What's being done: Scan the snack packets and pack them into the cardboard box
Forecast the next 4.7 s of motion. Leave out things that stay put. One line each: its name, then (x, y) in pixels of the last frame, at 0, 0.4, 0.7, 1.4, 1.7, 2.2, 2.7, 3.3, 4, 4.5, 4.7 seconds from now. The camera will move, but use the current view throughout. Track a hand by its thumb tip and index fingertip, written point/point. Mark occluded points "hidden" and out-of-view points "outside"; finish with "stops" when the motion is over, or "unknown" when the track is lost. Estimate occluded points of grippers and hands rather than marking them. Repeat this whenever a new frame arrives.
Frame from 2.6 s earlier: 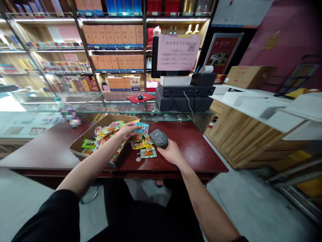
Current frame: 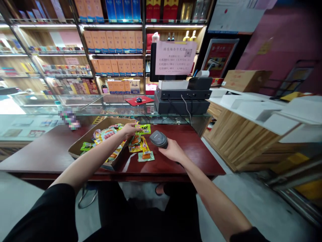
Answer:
gray barcode scanner: (158, 139) (151, 131) (152, 131) (156, 143) (159, 144) (161, 143) (152, 140) (159, 139) (173, 144) (169, 143) (166, 140)
green snack packet: hidden (136, 140) (136, 140) (139, 143) (143, 138) (143, 133) (128, 133) (108, 133) stops
long yellow snack packet: (144, 144) (144, 144) (144, 144) (144, 144) (144, 144) (144, 144) (144, 144) (144, 144) (149, 145) (147, 132) (144, 130)
left hand: (144, 130)/(141, 127) (120, 120)/(117, 119) (137, 137)/(138, 135) (138, 148)/(142, 144) (144, 140)/(144, 139) (143, 133)/(140, 132) unknown
right hand: (160, 148)/(158, 141) (152, 139)/(150, 134) (153, 139)/(150, 134) (158, 150)/(154, 144) (161, 151)/(156, 145) (162, 150)/(158, 144) (153, 148)/(149, 142) (160, 147)/(156, 141) (175, 152)/(171, 146) (171, 152)/(166, 145) (168, 149)/(163, 143)

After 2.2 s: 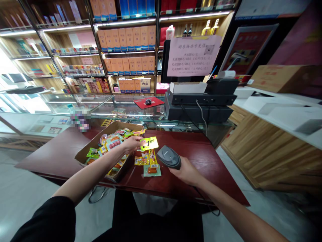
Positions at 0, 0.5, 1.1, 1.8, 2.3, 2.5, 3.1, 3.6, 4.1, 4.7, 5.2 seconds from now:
gray barcode scanner: (169, 157) (159, 153) (166, 152) (183, 159) (178, 158) (175, 155) (158, 151) (155, 151) (172, 155) (190, 163) (176, 157)
green snack packet: (149, 143) (133, 142) (113, 141) (113, 141) (113, 141) (113, 141) hidden hidden hidden hidden hidden
long yellow snack packet: (152, 158) (152, 158) (152, 158) (155, 154) (154, 141) (150, 140) (128, 133) stops
green snack packet: hidden (142, 146) (142, 146) (142, 146) (142, 146) (142, 146) (142, 146) (142, 146) (145, 148) (155, 143) (156, 154)
right hand: (169, 167)/(165, 158) (159, 163)/(155, 155) (167, 162)/(163, 154) (185, 170)/(180, 161) (180, 169)/(175, 159) (176, 165)/(171, 157) (160, 160)/(156, 153) (157, 160)/(153, 152) (174, 166)/(170, 159) (192, 175)/(186, 164) (177, 168)/(172, 157)

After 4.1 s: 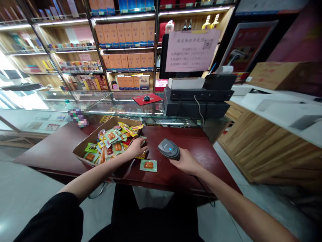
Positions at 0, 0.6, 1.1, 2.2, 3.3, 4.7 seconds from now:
gray barcode scanner: (169, 149) (186, 157) (173, 150) (168, 152) (160, 152) (171, 153)
green snack packet: (143, 143) (154, 139) (154, 149) (153, 142) (111, 136) (111, 136)
small yellow snack packet: (141, 155) (141, 155) (141, 155) (141, 155) (141, 155) (152, 137)
left hand: (148, 148)/(147, 142) (155, 143)/(153, 139) (156, 140)/(153, 138) (153, 145)/(150, 140) (141, 155)/(145, 151) (152, 136)/(150, 134)
right hand: (171, 159)/(167, 153) (188, 168)/(183, 157) (174, 161)/(169, 151) (170, 162)/(165, 152) (162, 162)/(159, 153) (172, 163)/(169, 155)

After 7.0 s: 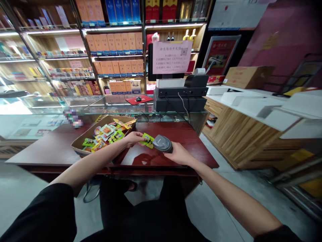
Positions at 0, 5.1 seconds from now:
gray barcode scanner: (163, 144) (81, 139)
left hand: (149, 141)/(145, 138) (89, 144)/(88, 145)
right hand: (164, 153)/(159, 143) outside

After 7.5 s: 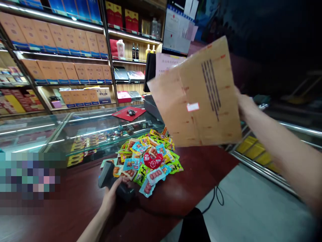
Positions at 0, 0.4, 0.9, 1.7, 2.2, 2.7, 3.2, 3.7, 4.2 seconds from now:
gray barcode scanner: (109, 176) (113, 181) (112, 182) (173, 158) (179, 164) (180, 167) (176, 164) (179, 164) (201, 164)
shallow cardboard box: (184, 109) (220, 159) (243, 172) stops
red snack packet: (153, 159) (153, 159) (153, 159) (153, 159) (149, 157) (147, 152) (150, 151) (151, 150) (181, 138)
left hand: (122, 177)/(125, 182) (128, 184)/(129, 185) (126, 187)/(129, 186) (173, 178)/(171, 177) (150, 160)/(144, 156) (148, 155)/(143, 153) (152, 155)/(145, 153) (153, 153)/(146, 151) (180, 138)/(176, 137)

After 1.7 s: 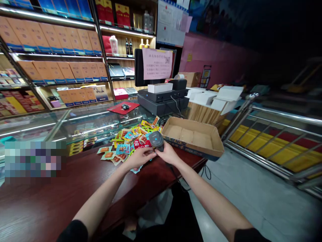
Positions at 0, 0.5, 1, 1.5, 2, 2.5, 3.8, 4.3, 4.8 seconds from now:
gray barcode scanner: (156, 140) (162, 145) (162, 147) (158, 144) (159, 144) (177, 142) (174, 152) (160, 153) (155, 159)
red snack packet: (142, 143) (142, 145) (139, 139) (140, 137) (141, 137) (168, 126) (169, 134) stops
light blue sausage packet: (145, 156) (145, 156) (145, 156) (145, 156) (145, 156) (145, 156) (145, 156) (144, 157) (136, 146)
left hand: (153, 154)/(153, 154) (139, 145)/(135, 142) (136, 139)/(132, 138) (137, 137)/(132, 137) (138, 136)/(134, 135) (163, 124)/(161, 124) (159, 139)/(161, 135) (145, 164)/(146, 157) (134, 147)/(133, 146)
right hand: (156, 151)/(156, 143) (160, 153)/(162, 152) (161, 155)/(161, 153) (156, 153)/(153, 148) (158, 154)/(158, 152) (174, 152)/(172, 151) (172, 163)/(169, 159) (158, 162)/(157, 159) (154, 169)/(153, 164)

